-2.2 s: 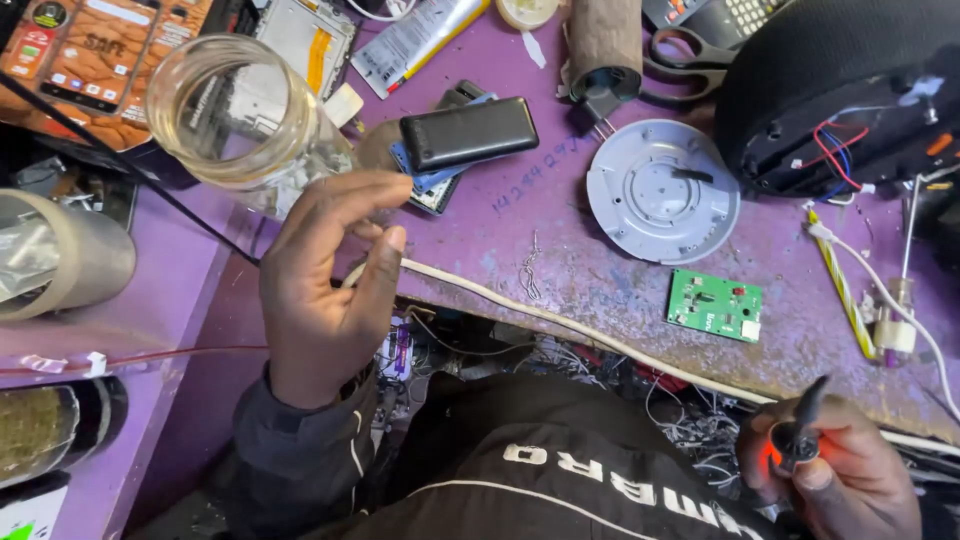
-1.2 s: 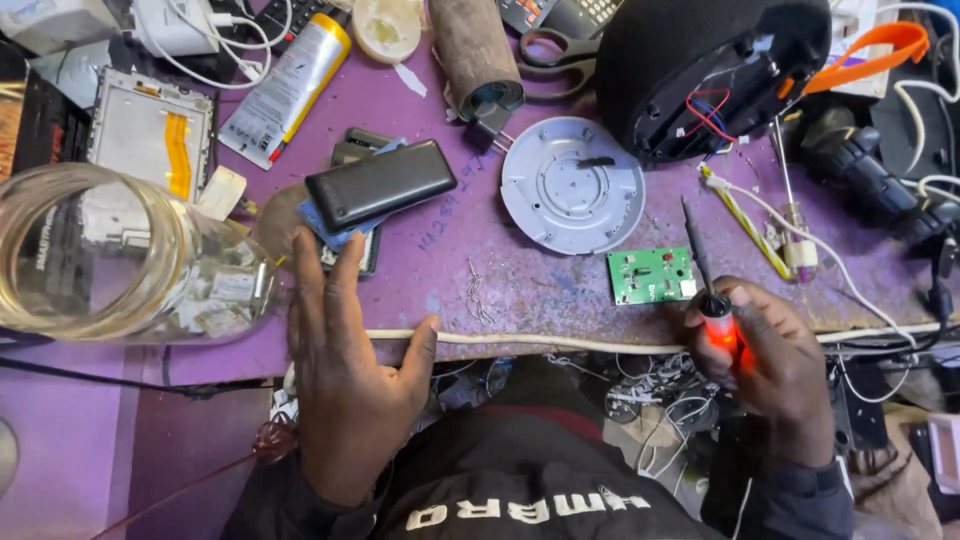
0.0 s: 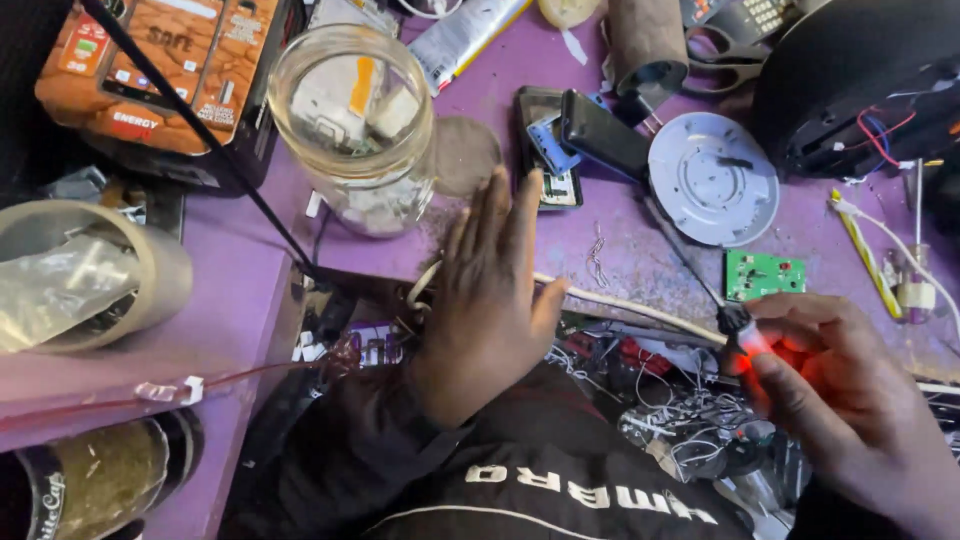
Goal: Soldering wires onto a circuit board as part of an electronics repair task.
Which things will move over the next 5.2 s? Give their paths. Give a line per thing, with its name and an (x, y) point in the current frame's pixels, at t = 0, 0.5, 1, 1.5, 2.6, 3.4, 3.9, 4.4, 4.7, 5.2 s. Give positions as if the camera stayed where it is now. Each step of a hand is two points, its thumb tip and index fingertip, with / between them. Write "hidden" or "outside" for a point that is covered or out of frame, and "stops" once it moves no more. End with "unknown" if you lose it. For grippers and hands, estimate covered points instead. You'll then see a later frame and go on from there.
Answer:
soldering iron with red light: (737, 324) (559, 244) (531, 231) (525, 236) (544, 249) (558, 244) (560, 251) (552, 258) (546, 250) (545, 247)
left hand: (567, 284)/(532, 176) (495, 297)/(494, 276) (493, 294)/(495, 282) (492, 295)/(496, 288) (489, 294)/(494, 285) (489, 289)/(492, 284) (488, 289)/(493, 285) (484, 289)/(489, 287) (476, 287)/(487, 289) (474, 287)/(484, 292)
right hand: (762, 367)/(750, 312) (572, 269)/(564, 255) (546, 264)/(528, 236) (542, 272)/(523, 245) (561, 286)/(546, 268) (585, 263)/(573, 241) (585, 269)/(580, 266) (589, 301)/(583, 292) (591, 294)/(570, 276) (570, 283)/(570, 239)

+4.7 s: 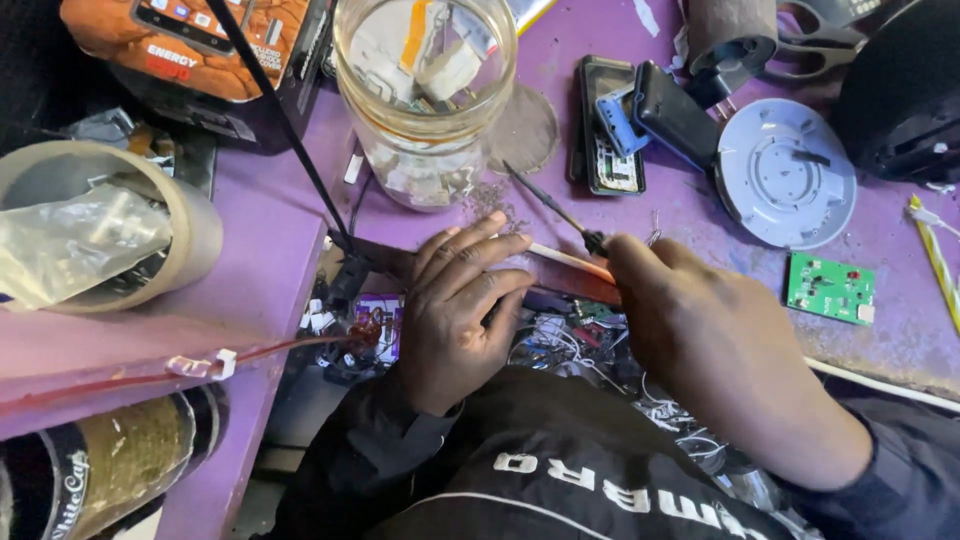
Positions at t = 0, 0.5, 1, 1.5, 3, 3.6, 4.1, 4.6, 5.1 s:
soldering iron with red light: (597, 243) (599, 240) (596, 244) (588, 253) (560, 240) (590, 230) (585, 232) (559, 219) (572, 210)
right hand: (642, 294)/(622, 272) (624, 281)/(627, 233) (624, 294)/(606, 257) (618, 312)/(594, 257) (577, 293)/(565, 243) (627, 270)/(602, 224) (591, 295)/(585, 243) (593, 279)/(563, 215) (599, 249)/(582, 207)

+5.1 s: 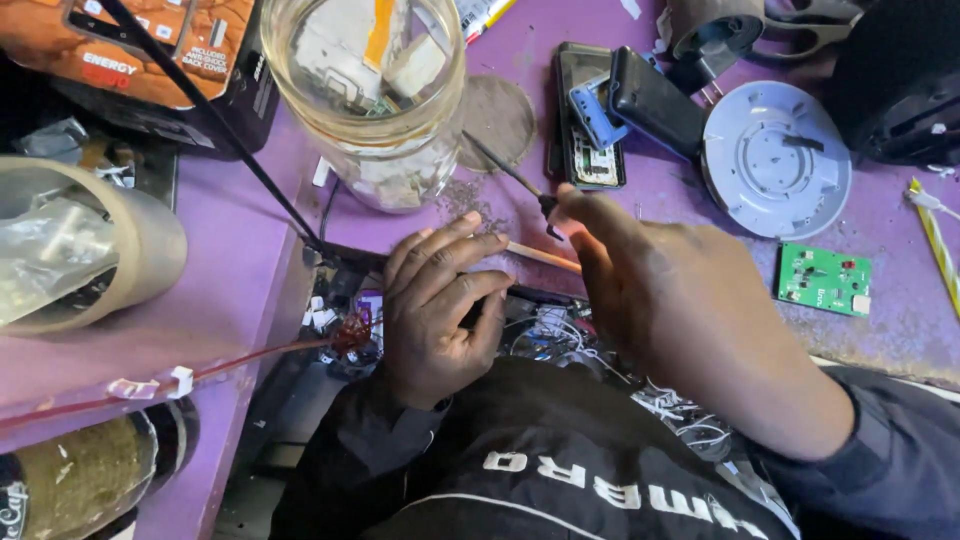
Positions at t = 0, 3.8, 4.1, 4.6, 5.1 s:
soldering iron with red light: (552, 207) outside outside outside outside
piece of solder wire: hidden (678, 236) (701, 239) (918, 258) outside
left hand: (499, 278)/(509, 285) (660, 245)/(657, 245) (678, 248)/(685, 256) (893, 266)/(874, 258) outside
right hand: (580, 247)/(563, 204) outside outside outside outside

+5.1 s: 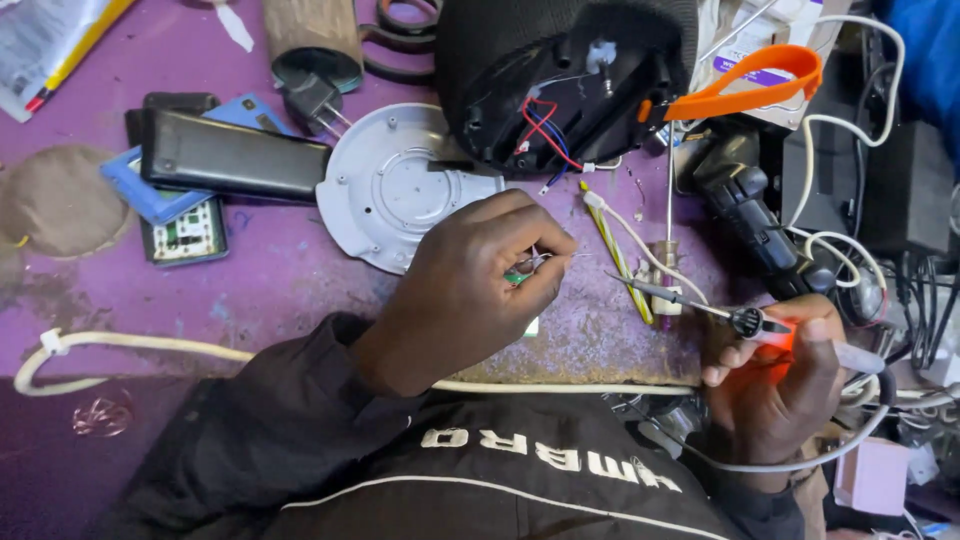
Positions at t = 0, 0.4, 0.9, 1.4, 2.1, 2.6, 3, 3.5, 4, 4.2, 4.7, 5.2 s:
soldering iron with red light: (754, 326) (748, 314) (740, 307) (737, 308) (725, 309) (703, 323) (691, 320) (679, 320) (667, 331) (664, 330) (726, 317) (794, 331)
piece of solder wire: (546, 258) (574, 250) (578, 247) (575, 247) (568, 240) hidden hidden hidden hidden hidden hidden (464, 197)
left hand: (560, 257)/(562, 258) (554, 259)/(551, 260) (558, 256)/(549, 265) (557, 258)/(545, 268) (553, 248)/(552, 247) (513, 229)/(517, 256) (517, 225)/(521, 251) (514, 227)/(522, 247) (512, 227)/(524, 245) (517, 228)/(528, 243) (506, 225)/(529, 242) (486, 217)/(494, 228)
right hand: (818, 325)/(771, 322) (824, 310)/(766, 306) (815, 308)/(764, 300) (812, 309)/(762, 301) (785, 314)/(756, 306) (759, 348)/(732, 315) (736, 344)/(725, 313) (720, 345)/(716, 314) (700, 353)/(699, 324) (696, 356)/(695, 327) (788, 366)/(770, 315) (858, 366)/(810, 330)

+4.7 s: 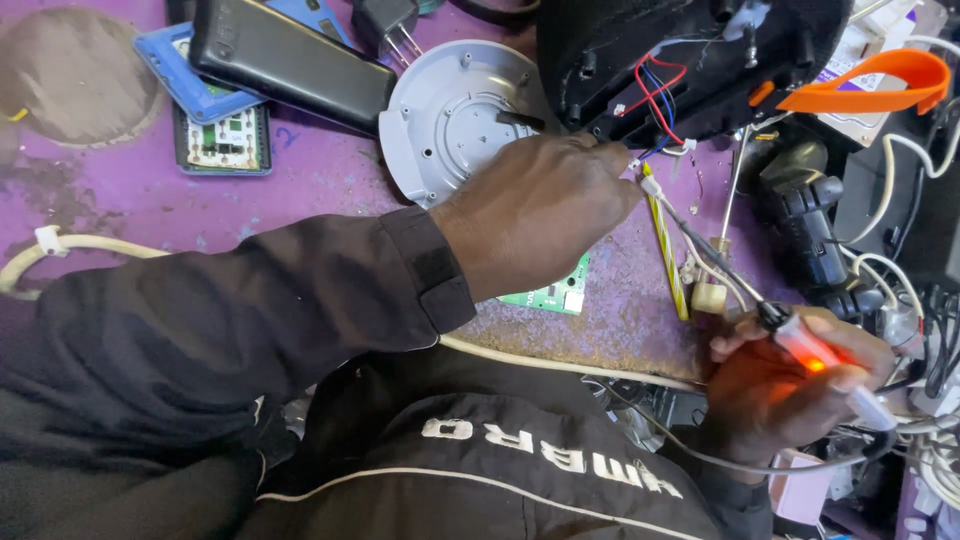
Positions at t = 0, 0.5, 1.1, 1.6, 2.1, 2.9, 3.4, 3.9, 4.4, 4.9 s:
soldering iron with red light: (782, 324) (848, 346) (812, 334) (805, 334) (797, 326) (795, 327) stops
piece of solder wire: hidden (578, 151) (409, 246) (455, 241) stops
left hand: (571, 196)/(591, 218) (597, 178)/(604, 192) (386, 262)/(402, 250) (417, 251)/(433, 246) stops
right hand: (852, 380)/(822, 328) (911, 389)/(865, 348) (844, 376)/(834, 338) (849, 358)/(824, 333) (845, 348)/(820, 325) (842, 348)/(817, 324) stops

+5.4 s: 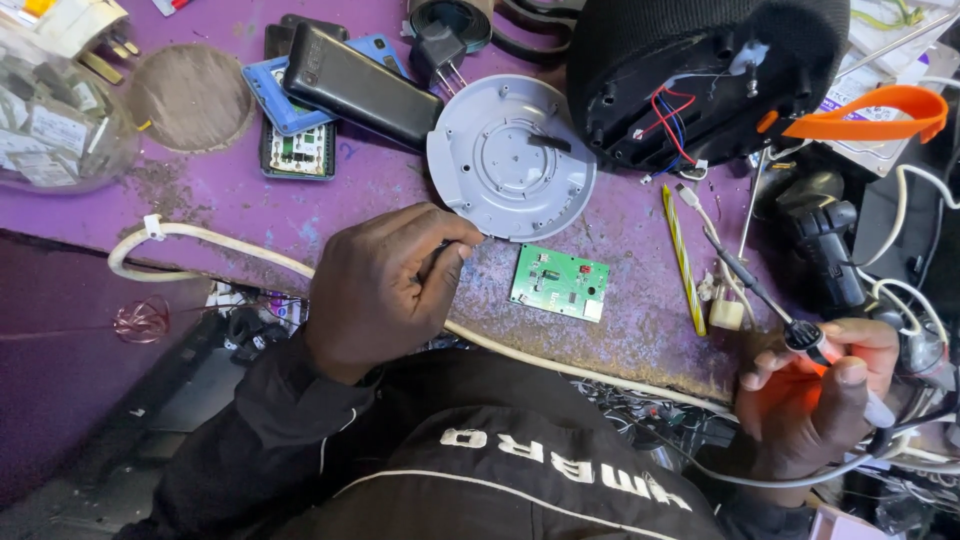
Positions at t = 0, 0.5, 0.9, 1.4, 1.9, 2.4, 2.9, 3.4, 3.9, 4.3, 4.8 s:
soldering iron with red light: (807, 339) (805, 339) (806, 339) (805, 339) (804, 339) (804, 338) (784, 338) (781, 353) (781, 336) (767, 329) (751, 329)
piece of solder wire: (494, 239) (492, 238) (493, 238) (492, 237) (492, 237) (492, 235) (496, 236) (534, 247) hidden hidden hidden
left hand: (461, 243)/(473, 242) (461, 243)/(473, 242) (461, 242)/(473, 241) (461, 243)/(473, 241) (461, 243)/(473, 239) (461, 242)/(473, 238) (470, 246)/(477, 240) (510, 254)/(519, 246) (564, 222)/(596, 238) (575, 227)/(591, 242) (583, 226)/(591, 244)
right hand: (853, 364)/(833, 339) (853, 363)/(830, 340) (852, 362)/(831, 342) (851, 363)/(829, 342) (852, 363)/(832, 339) (851, 364)/(832, 339) (813, 361)/(816, 341) (874, 390)/(804, 346) (845, 361)/(800, 329) (820, 349)/(788, 325) (798, 347)/(775, 327)

